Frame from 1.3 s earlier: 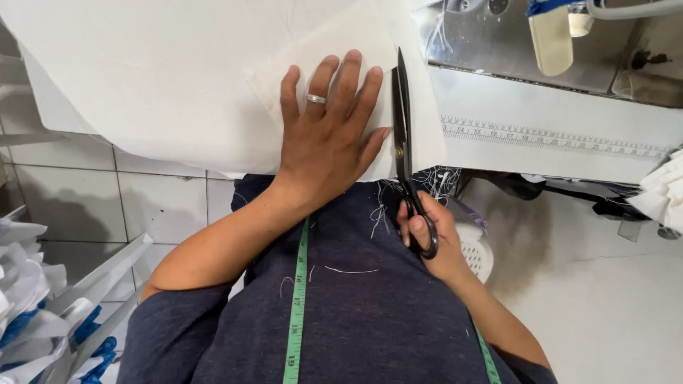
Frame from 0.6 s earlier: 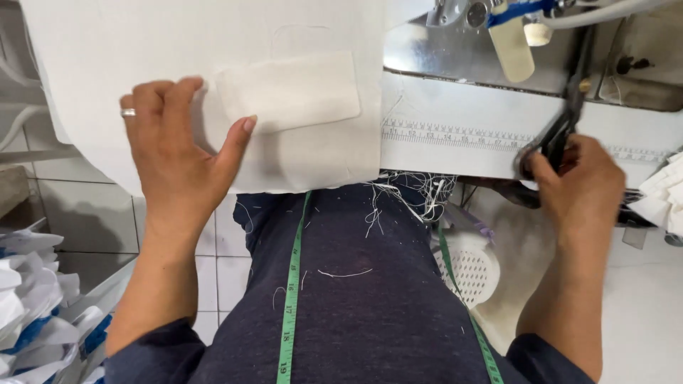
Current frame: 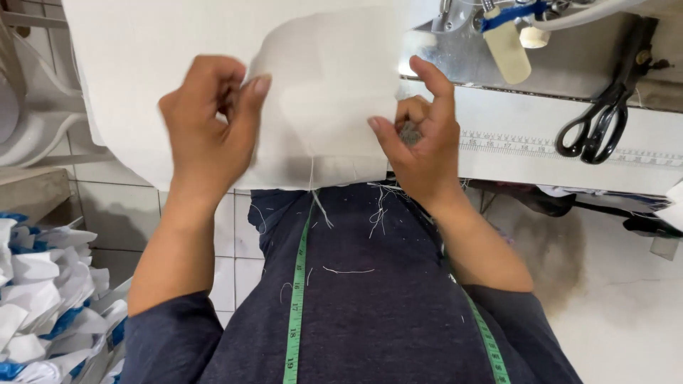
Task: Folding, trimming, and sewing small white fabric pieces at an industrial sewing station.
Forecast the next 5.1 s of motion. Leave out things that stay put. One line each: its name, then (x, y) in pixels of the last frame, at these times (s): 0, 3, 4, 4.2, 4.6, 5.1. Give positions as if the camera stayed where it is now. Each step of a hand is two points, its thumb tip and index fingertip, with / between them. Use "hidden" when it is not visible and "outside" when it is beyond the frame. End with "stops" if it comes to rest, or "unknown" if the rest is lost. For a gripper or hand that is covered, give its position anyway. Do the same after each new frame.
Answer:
large white fabric panel: (219, 64) (274, 48) (281, 51) (285, 56) (279, 51) (288, 32)
small white fabric piece: (326, 85) (381, 72) (377, 53) (381, 55) (373, 51) (384, 29)
left hand: (260, 78)/(243, 89) (410, 80)/outside (342, 139)/(330, 103) (342, 140)/(332, 103) (329, 133)/(324, 94) (334, 90)/(327, 30)
right hand: (375, 117)/(415, 67) (428, 109)/(443, 58) (444, 139)/(455, 117) (429, 146)/(436, 112) (414, 152)/(416, 116) (434, 90)/(437, 61)

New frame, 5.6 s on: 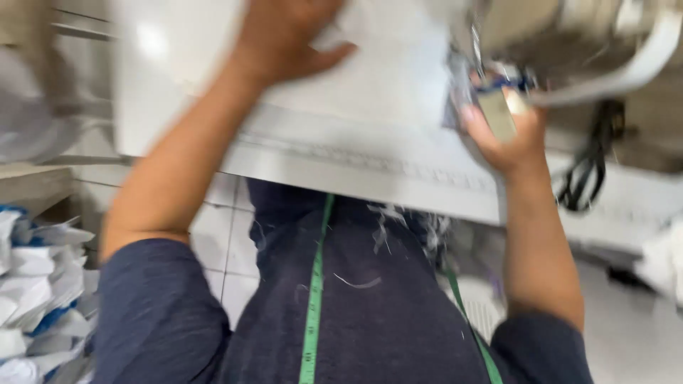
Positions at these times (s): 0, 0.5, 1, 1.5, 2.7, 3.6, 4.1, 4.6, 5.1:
large white fabric panel: (341, 48) outside (404, 8) stops
large white fabric panel: hidden outside outside outside (237, 143) (256, 119) stops
left hand: (346, 42)/(338, 0) outside outside outside (145, 170)/(150, 172) (181, 78)/(169, 73) (156, 86)/(151, 86) (255, 129)/(241, 104) (310, 180)/(285, 139)
right hand: (469, 111)/(479, 84) (449, 110)/(459, 88) (446, 104)/(460, 82) (448, 104)/(461, 79) (348, 162)/(355, 158) (392, 94)/(409, 115) (390, 95)/(389, 81) (381, 123)/(394, 93) (375, 122)/(391, 90)

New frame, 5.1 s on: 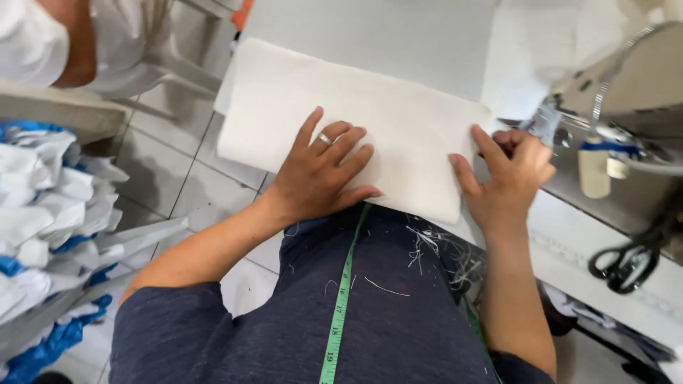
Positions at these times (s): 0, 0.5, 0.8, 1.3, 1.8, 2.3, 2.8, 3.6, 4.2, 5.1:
black tailor's scissors: (644, 251) (644, 251) (644, 251) (646, 241) (457, 229) (445, 200) (451, 192) (435, 207) (501, 242) (655, 238)
large white fabric panel: (357, 130) (356, 119) (353, 105) (334, 121) (316, 131) (310, 130) (310, 130) (304, 102) (308, 85) (340, 72)
left hand: (382, 192)/(371, 149) (364, 172)/(360, 116) (370, 156)/(376, 114) (431, 174)/(458, 121) (421, 181)/(437, 123) (415, 183)/(432, 126) (415, 184)/(436, 126) (430, 128)/(402, 39) (424, 80)/(406, 18) (344, 10)/(347, 20)
right hand: (452, 155)/(475, 131) (457, 147)/(476, 126) (599, 232)/(620, 211) (611, 267)/(629, 262) (471, 294)/(449, 286) (422, 242)/(434, 255) (430, 225)/(442, 241) (424, 253)/(428, 265) (490, 296)/(492, 295) (489, 194)/(516, 158)

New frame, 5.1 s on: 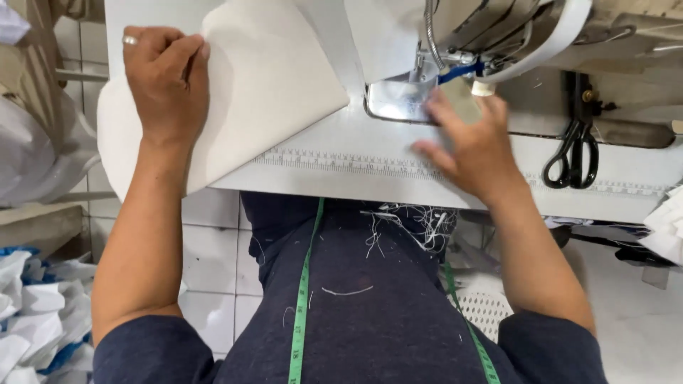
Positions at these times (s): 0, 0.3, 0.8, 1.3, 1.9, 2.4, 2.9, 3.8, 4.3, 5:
large white fabric panel: (229, 96) (226, 94) (224, 84) (291, 180) (266, 136) (280, 115) (269, 115) (242, 96) (249, 106) (249, 106)
small white fabric piece: hidden hidden hidden hidden hidden hidden hidden hidden outside (486, 215)
thin white fabric scrap: hidden (360, 105) (527, 105) stops
left hand: (195, 40)/(202, 48) (207, 39)/(195, 31) (197, 24)/(195, 38) (312, 228)/(314, 237) (337, 178)/(327, 124) (305, 83)/(295, 78) (312, 91)/(300, 93) (328, 151)/(310, 78) (336, 142)/(306, 67) (450, 234)/(483, 171)
right hand: (413, 152)/(425, 108) (349, 167)/(358, 114) (411, 166)/(425, 139) (435, 146)/(432, 143) (361, 196)/(366, 169) (367, 202)/(376, 183) (371, 206)/(381, 195) (399, 195)/(406, 168) outside (480, 212)/(478, 193)

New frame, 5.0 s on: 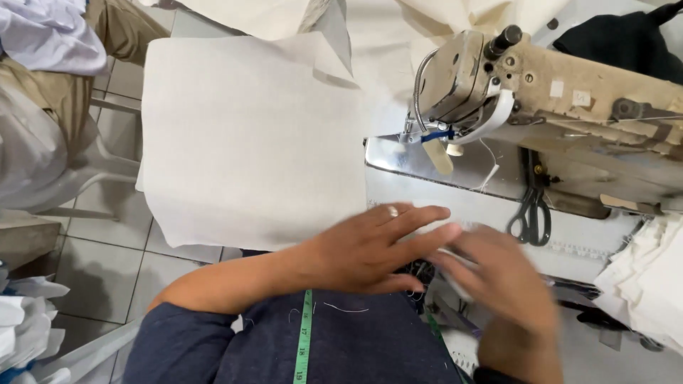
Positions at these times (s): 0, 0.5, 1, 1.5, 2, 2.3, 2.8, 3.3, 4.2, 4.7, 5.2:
black tailor's scissors: (531, 197) (531, 197) (531, 197) (531, 197) (531, 197) (534, 201) (532, 225) (382, 247) (371, 237) (467, 238) (513, 192)
large white fabric panel: (256, 144) (256, 144) (256, 144) (256, 144) (256, 144) (256, 144) (253, 157) (247, 162) (248, 167) (250, 162) (255, 153)
small white fabric piece: (454, 267) (327, 202) (304, 186) (303, 177) (300, 176) (306, 172) (315, 170) (317, 165) (320, 170) (316, 173) (316, 183)
left hand: (421, 277)/(445, 221) (295, 209)/(292, 205) (272, 197)/(272, 196) (271, 174)/(260, 166) (320, 198)/(325, 191) (326, 201)/(327, 192) (337, 201)/(343, 182) (342, 196)/(346, 176) (344, 195)/(349, 175) (313, 205)/(316, 176) (271, 197)/(275, 192)
right hand: (448, 264)/(447, 247) (364, 199)/(368, 194) (341, 196)/(343, 193) (328, 161)/(342, 145) (334, 168)/(341, 158) (505, 220)/(518, 207) (525, 259)/(532, 247) (395, 289)/(385, 297) (368, 278)/(367, 287) (455, 262)/(461, 265) (380, 211)/(409, 163)

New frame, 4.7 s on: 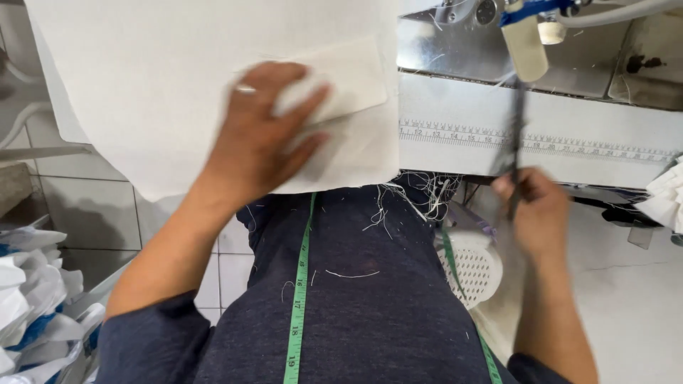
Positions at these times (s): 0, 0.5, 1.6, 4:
black tailor's scissors: (514, 149) (620, 93) stops
large white fabric panel: (219, 75) (222, 62) (222, 62) (287, 63)
small white fabric piece: (320, 83) (328, 107) (334, 80) (383, 59)
left hand: (321, 131)/(322, 90) (264, 138)/(269, 130) (272, 41)/(264, 48) unknown
right hand: (495, 180)/(501, 182) (420, 137)/(467, 57) (379, 124)/(386, 118) (430, 108)/(442, 72)

